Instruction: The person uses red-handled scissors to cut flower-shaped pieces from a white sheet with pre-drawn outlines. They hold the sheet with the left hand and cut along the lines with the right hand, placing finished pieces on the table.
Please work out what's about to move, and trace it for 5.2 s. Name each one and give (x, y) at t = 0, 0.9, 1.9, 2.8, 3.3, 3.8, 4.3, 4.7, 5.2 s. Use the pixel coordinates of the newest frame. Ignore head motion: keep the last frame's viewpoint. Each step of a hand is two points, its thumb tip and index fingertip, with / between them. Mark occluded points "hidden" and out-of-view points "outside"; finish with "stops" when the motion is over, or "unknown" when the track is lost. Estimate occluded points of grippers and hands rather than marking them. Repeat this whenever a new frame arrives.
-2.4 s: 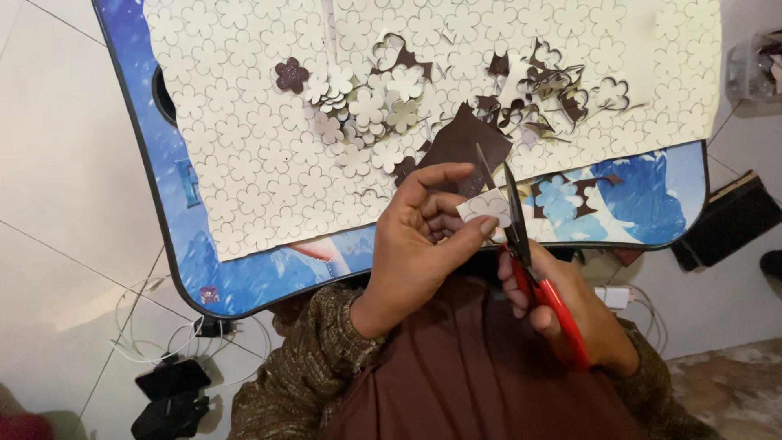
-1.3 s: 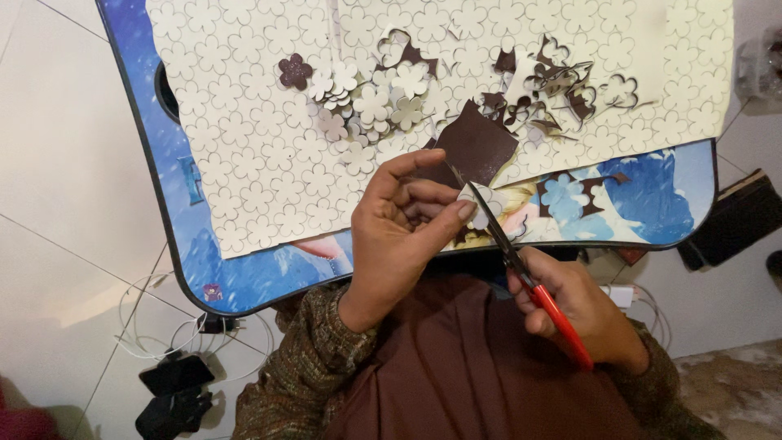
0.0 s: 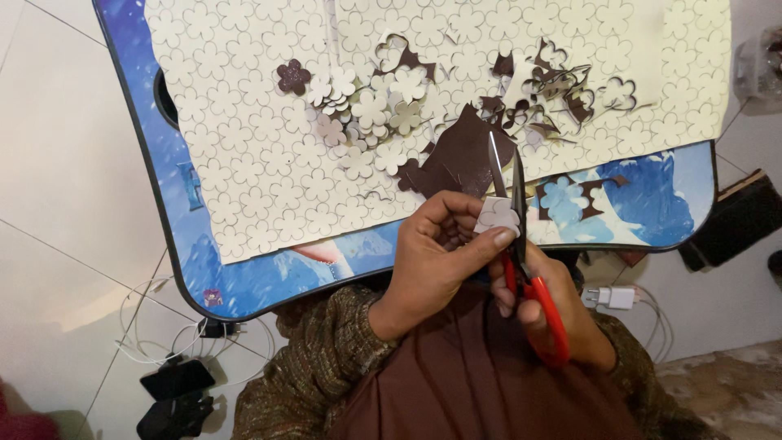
small white-and-brown flower cutout: (497, 219) (509, 231) (482, 228) (484, 225) (474, 215) (470, 210) (482, 220) (483, 219) (489, 220)
left hand: (500, 235)/(490, 213) (497, 235)/(488, 205) (466, 219)/(454, 180) (489, 238)/(468, 193) (474, 232)/(454, 188) (464, 215)/(432, 167) (472, 226)/(447, 173) (465, 220)/(436, 165) (485, 232)/(466, 186)
right hand: (542, 310)/(485, 254) (559, 313)/(498, 249) (544, 313)/(512, 292) (543, 315)/(500, 272) (543, 314)/(512, 289) (530, 319)/(512, 288) (537, 314)/(504, 285) (538, 323)/(515, 294) (542, 308)/(496, 275)

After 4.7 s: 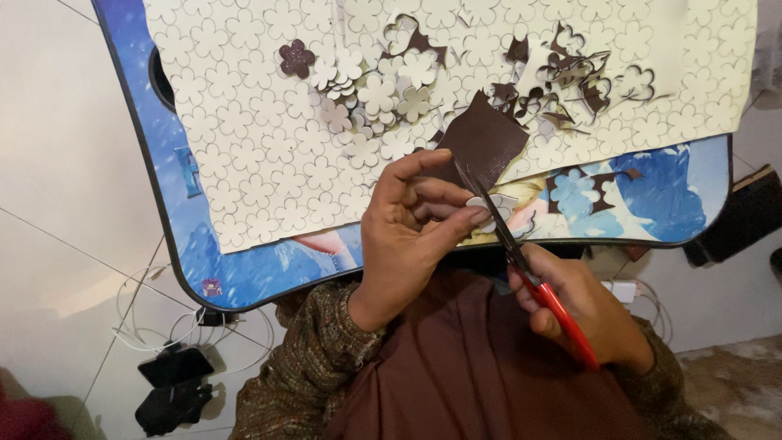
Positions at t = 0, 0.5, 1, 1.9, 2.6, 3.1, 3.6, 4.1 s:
red-handled scissors: (516, 254) (523, 247) (522, 242) (525, 243) (525, 243) (520, 243) (531, 249) (522, 247)
small white-and-brown flower cutout: (490, 210) (496, 212) (504, 208) (510, 213) (507, 212) (498, 208) (510, 221) (494, 217)
left hand: (472, 211)/(444, 154) (492, 224)/(473, 177) (497, 208)/(488, 215) (500, 225)/(485, 223) (499, 223)/(488, 222) (490, 214)/(479, 199) (501, 226)/(490, 202) (485, 219)/(471, 188)
right hand: (544, 318)/(519, 287) (549, 303)/(500, 267) (552, 307)/(488, 258) (549, 312)/(489, 248) (541, 309)/(495, 250) (534, 305)/(499, 264) (562, 308)/(498, 238) (554, 309)/(500, 267)

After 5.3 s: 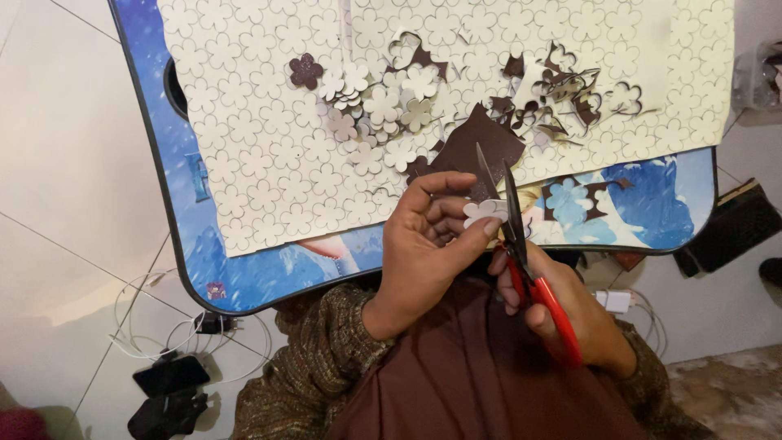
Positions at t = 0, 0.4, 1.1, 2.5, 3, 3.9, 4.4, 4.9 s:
small white-and-brown flower cutout: (485, 215) (484, 215) (480, 209) (490, 211) (486, 211) (506, 227) (503, 228) (500, 223)
left hand: (487, 225)/(469, 179) (487, 226)/(469, 180) (477, 219)/(456, 173) (476, 218)/(451, 167) (479, 218)/(458, 165) (499, 235)/(487, 210) (500, 238)/(492, 222) (493, 226)/(486, 205)
right hand: (539, 309)/(495, 265) (542, 307)/(498, 269) (540, 312)/(507, 281) (538, 320)/(511, 284) (534, 313)/(508, 282) (553, 311)/(496, 269) (546, 314)/(499, 273) (541, 309)/(503, 276)

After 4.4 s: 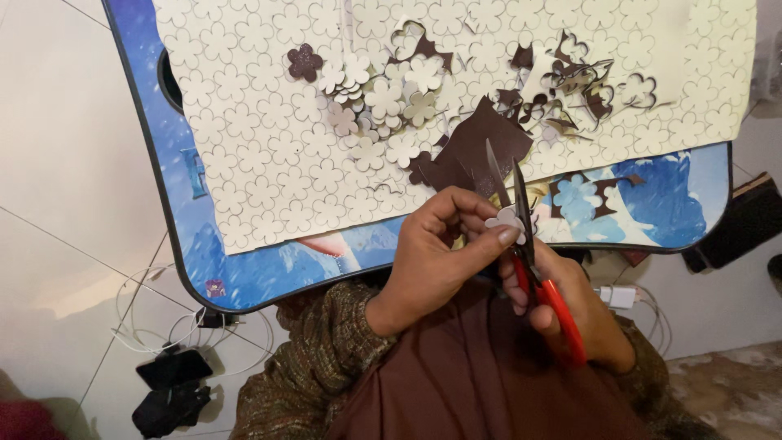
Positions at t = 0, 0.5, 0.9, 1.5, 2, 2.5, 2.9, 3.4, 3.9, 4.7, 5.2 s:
red-handled scissors: (527, 254) (526, 250) (532, 256) (528, 254) (521, 255) (519, 257) (518, 258) (525, 252) (557, 223) (565, 215) (566, 215)
small white-and-brown flower cutout: (508, 224) (505, 218) (515, 234) (503, 229) (491, 223) (484, 224) (480, 224) (467, 205) (459, 190) (436, 153) (430, 142)
left hand: (505, 234)/(497, 218) (498, 222)/(491, 200) (506, 237)/(505, 216) (492, 231)/(488, 203) (478, 218)/(471, 189) (474, 215)/(465, 184) (473, 215)/(462, 182) (461, 206)/(446, 172) (444, 183)/(423, 141) (434, 174)/(370, 115) (419, 162)/(402, 119)
right hand: (552, 313)/(503, 268) (547, 307)/(507, 271) (563, 313)/(502, 245) (555, 311)/(509, 275) (548, 311)/(515, 284) (543, 317)/(518, 290) (537, 318)/(522, 292) (524, 306)/(529, 284) (589, 260)/(540, 257) (614, 246)/(543, 252) (612, 248)/(548, 255)

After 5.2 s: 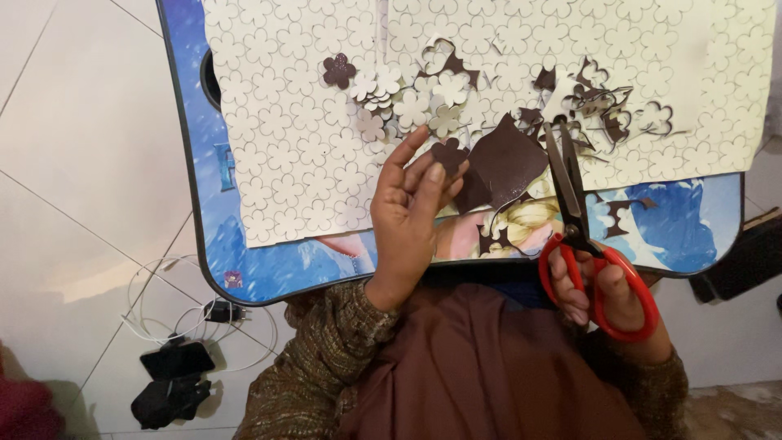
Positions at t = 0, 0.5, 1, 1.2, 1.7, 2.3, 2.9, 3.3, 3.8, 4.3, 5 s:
red-handled scissors: (578, 236) (575, 236) (570, 240) (568, 241) (567, 239) (560, 273) (559, 258) (553, 265) (553, 261) (549, 259) (558, 274)
small white-and-brown flower cutout: (450, 155) (447, 159) (448, 158) (430, 121) stops
white-and-brown piece with flower outline: (470, 194) (470, 194) (470, 194) (470, 194) (474, 191) (500, 180) (524, 189) (528, 203) (532, 210) (534, 211) (543, 233)
left hand: (437, 173)/(423, 132) (425, 167)/(421, 131) (441, 167)/(417, 123) (432, 144)/(420, 106) (477, 213)/(478, 176) (452, 146)/(458, 116) (506, 204)/(492, 147) (512, 216)/(489, 144) (513, 222)/(507, 168) (516, 224)/(510, 173) (531, 240)/(516, 170)
right hand: (623, 272)/(557, 275) (612, 264)/(554, 275) (599, 269)/(551, 273) (597, 270)/(549, 273) (595, 266)/(546, 271) (571, 313)/(525, 270) (563, 307)/(527, 264) (559, 313)/(527, 270) (560, 314)/(527, 271) (563, 313)/(526, 278) (575, 324)/(525, 265)

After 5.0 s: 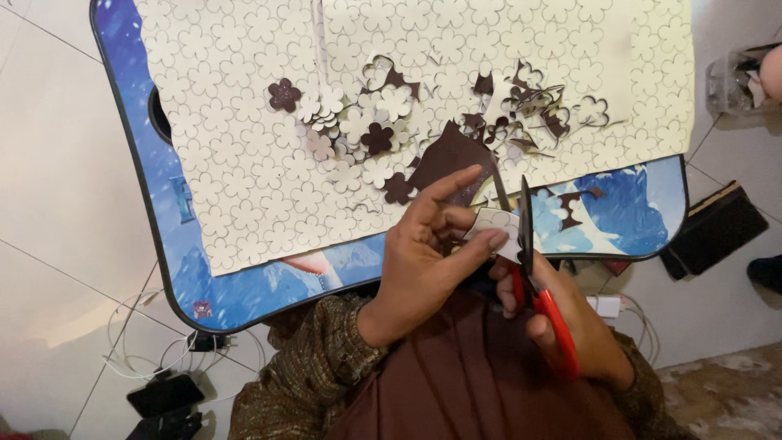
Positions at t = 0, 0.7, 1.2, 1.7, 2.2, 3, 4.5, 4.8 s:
red-handled scissors: (525, 268) (517, 264) (515, 270) (511, 274) (512, 269) (518, 261) (520, 268) (515, 269)
white-and-brown piece with flower outline: (496, 232) (484, 228) (478, 228) (477, 225) (481, 231) (504, 231) (492, 239) (482, 238)
left hand: (494, 238)/(473, 171) (481, 234)/(455, 161) (472, 228)/(440, 154) (461, 223)/(422, 148) (471, 231)/(444, 161) (502, 246)/(490, 217) (482, 242)/(470, 199) (471, 237)/(457, 195)
right hand: (541, 317)/(497, 262) (540, 317)/(501, 286) (537, 324)/(507, 291) (532, 328)/(516, 306) (535, 318)/(499, 292) stops

